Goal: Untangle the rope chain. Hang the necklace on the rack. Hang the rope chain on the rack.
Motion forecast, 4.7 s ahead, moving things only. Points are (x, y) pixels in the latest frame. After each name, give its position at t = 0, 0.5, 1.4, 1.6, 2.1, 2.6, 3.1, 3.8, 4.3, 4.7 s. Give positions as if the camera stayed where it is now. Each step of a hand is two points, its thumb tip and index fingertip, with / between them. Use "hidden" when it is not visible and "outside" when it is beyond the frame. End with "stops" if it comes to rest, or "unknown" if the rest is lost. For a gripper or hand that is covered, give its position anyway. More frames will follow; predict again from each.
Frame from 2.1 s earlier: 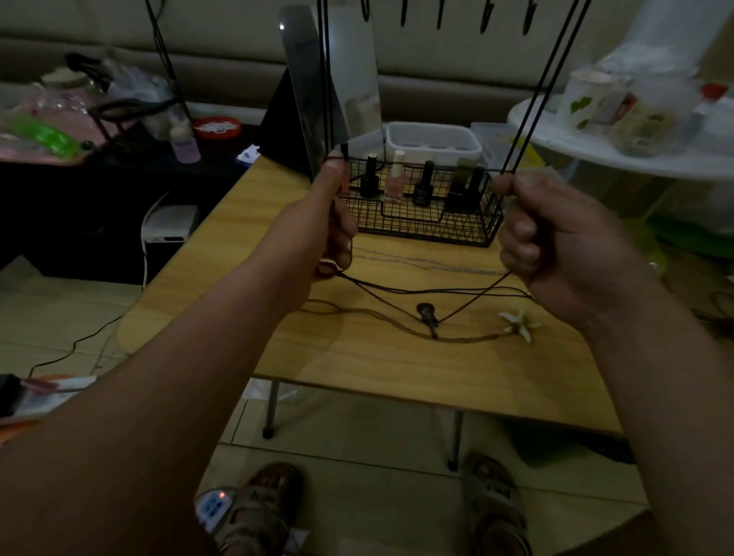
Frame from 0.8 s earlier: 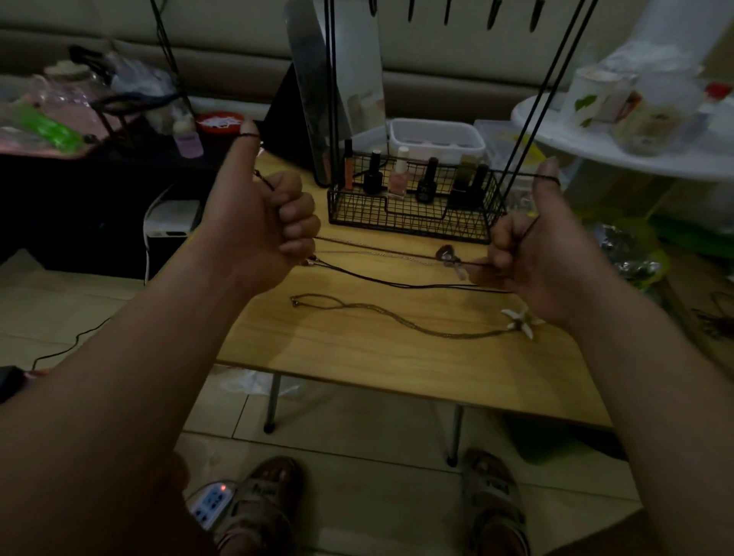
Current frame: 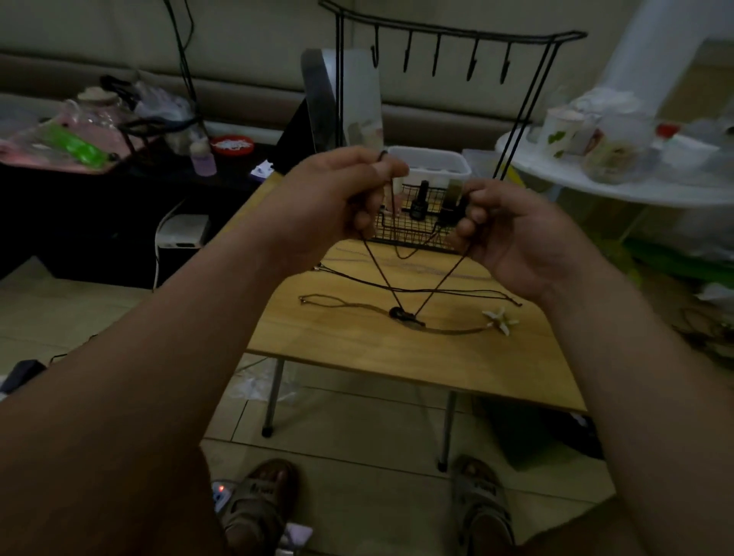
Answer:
black cord necklace with dark pendant: (404, 315) (394, 295) (393, 298) (394, 297) (412, 228) (408, 198) (406, 228) (404, 232) stops
left hand: (378, 169)/(401, 175) (344, 156)/(355, 168) (349, 235)/(346, 231) (355, 208)/(346, 204) (346, 29)/(357, 48) (358, 17)/(360, 25) (359, 88)/(361, 94) (367, 139)/(366, 133) (372, 270)/(372, 263) (371, 281)/(374, 281)
right hand: (472, 199)/(460, 190) (494, 200)/(487, 213) (492, 231)/(479, 242) (492, 200)/(486, 213) (541, 51)/(534, 69) (539, 40)/(526, 58) (510, 94)/(501, 106) (490, 143)/(489, 143) (436, 267)/(431, 262) (418, 296)/(416, 293)

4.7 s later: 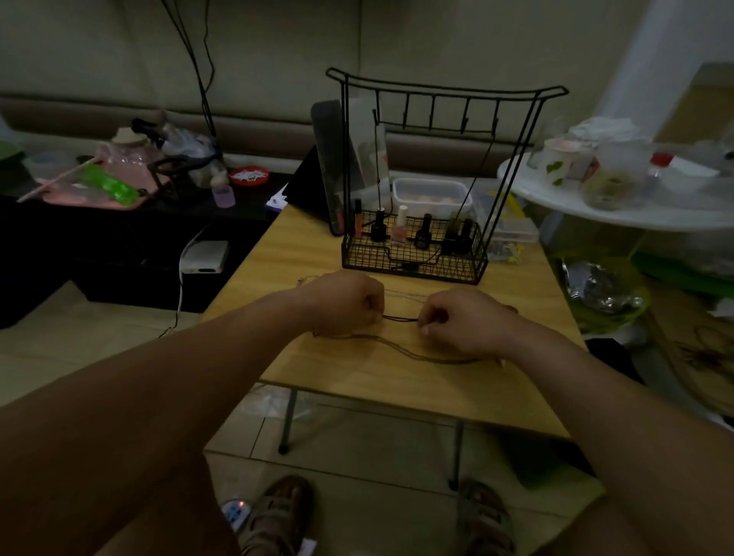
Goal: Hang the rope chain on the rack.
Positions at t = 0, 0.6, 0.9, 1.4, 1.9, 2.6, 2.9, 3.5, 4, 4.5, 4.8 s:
brown rope necklace with starfish pendant: (407, 352) (361, 336) (386, 342) (429, 259) (434, 217) (431, 223) (417, 235) (421, 250) (407, 253) stops
black beaded cord necklace with silver pendant: (401, 319) (401, 319) (401, 319) (401, 319) (401, 319) (401, 319) (401, 319) (401, 319) (401, 319) (410, 319) (412, 306)
left hand: (377, 315)/(379, 314) (325, 313)/(322, 320) (364, 290)/(361, 289) (392, 198)/(402, 210) (367, 105)/(370, 111) (365, 113)/(363, 120) (372, 147)/(368, 147) (377, 159)/(373, 161) (380, 165)/(370, 164) (390, 317)/(391, 314) (393, 299)/(393, 302)
right hand: (420, 328)/(418, 325) (388, 341)/(385, 337) (363, 308)/(358, 295) (456, 172)/(450, 187) (511, 105)/(505, 118) (506, 123)/(499, 132) (492, 146)/(492, 149) (472, 166)/(470, 171) (472, 179)/(479, 185) (431, 317)/(427, 315) (431, 308)/(433, 315)

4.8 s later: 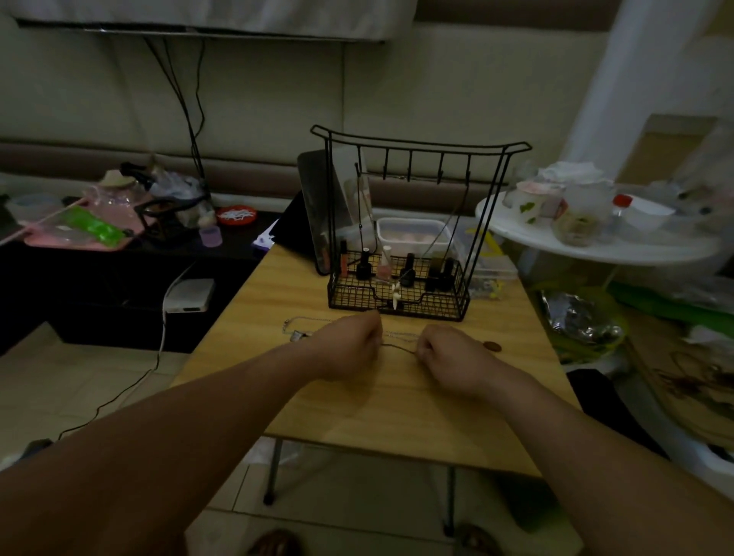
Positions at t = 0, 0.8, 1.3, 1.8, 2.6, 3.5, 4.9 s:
black beaded cord necklace with silver pendant: (398, 347) (390, 367) (345, 357) (414, 336) (397, 284) (392, 309) (388, 290)
left hand: (379, 340)/(379, 343) (401, 312)/(401, 319) (371, 245)/(368, 261) (370, 141)/(368, 173) (344, 168)/(345, 176) (365, 245)/(363, 256) (368, 260)/(368, 263)
right hand: (417, 348)/(419, 354) (403, 329)/(403, 326) (425, 210)/(417, 232) (457, 178)/(460, 187) (485, 181)/(478, 193) (441, 248)/(440, 262) (432, 272)/(431, 269)

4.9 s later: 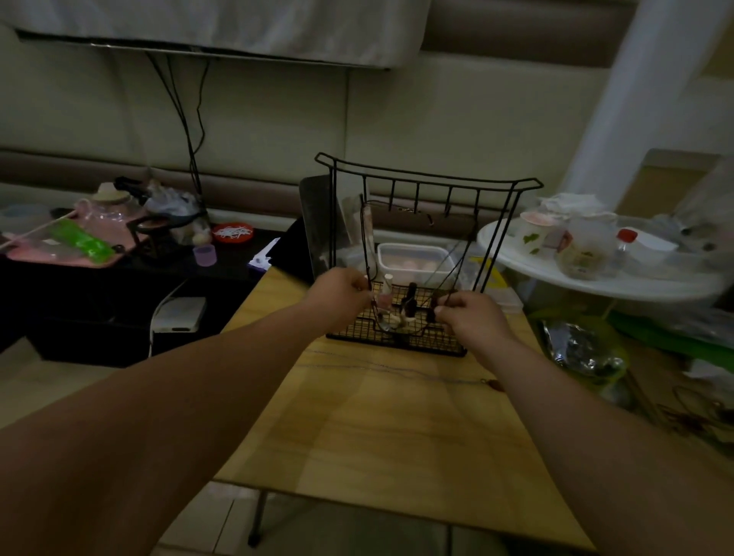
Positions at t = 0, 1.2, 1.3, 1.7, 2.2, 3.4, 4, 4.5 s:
silver chain with brown oval pendant: (396, 371) (384, 369) (403, 381) (402, 380) (416, 415) (391, 330) (384, 346) (383, 346)
left hand: (370, 292)/(370, 294) (377, 309)/(378, 312) (384, 297)/(381, 300) (359, 260)/(357, 275) (427, 225)/(421, 239) (351, 196)/(350, 210) (356, 242)/(355, 252) (368, 273)/(370, 277)
right hand: (436, 306)/(435, 302) (369, 343)/(361, 322) (383, 310)/(377, 318) (484, 243)/(474, 256) (427, 250)/(422, 267) (498, 210)/(490, 226) (478, 249)/(473, 262) (452, 278)/(449, 292)

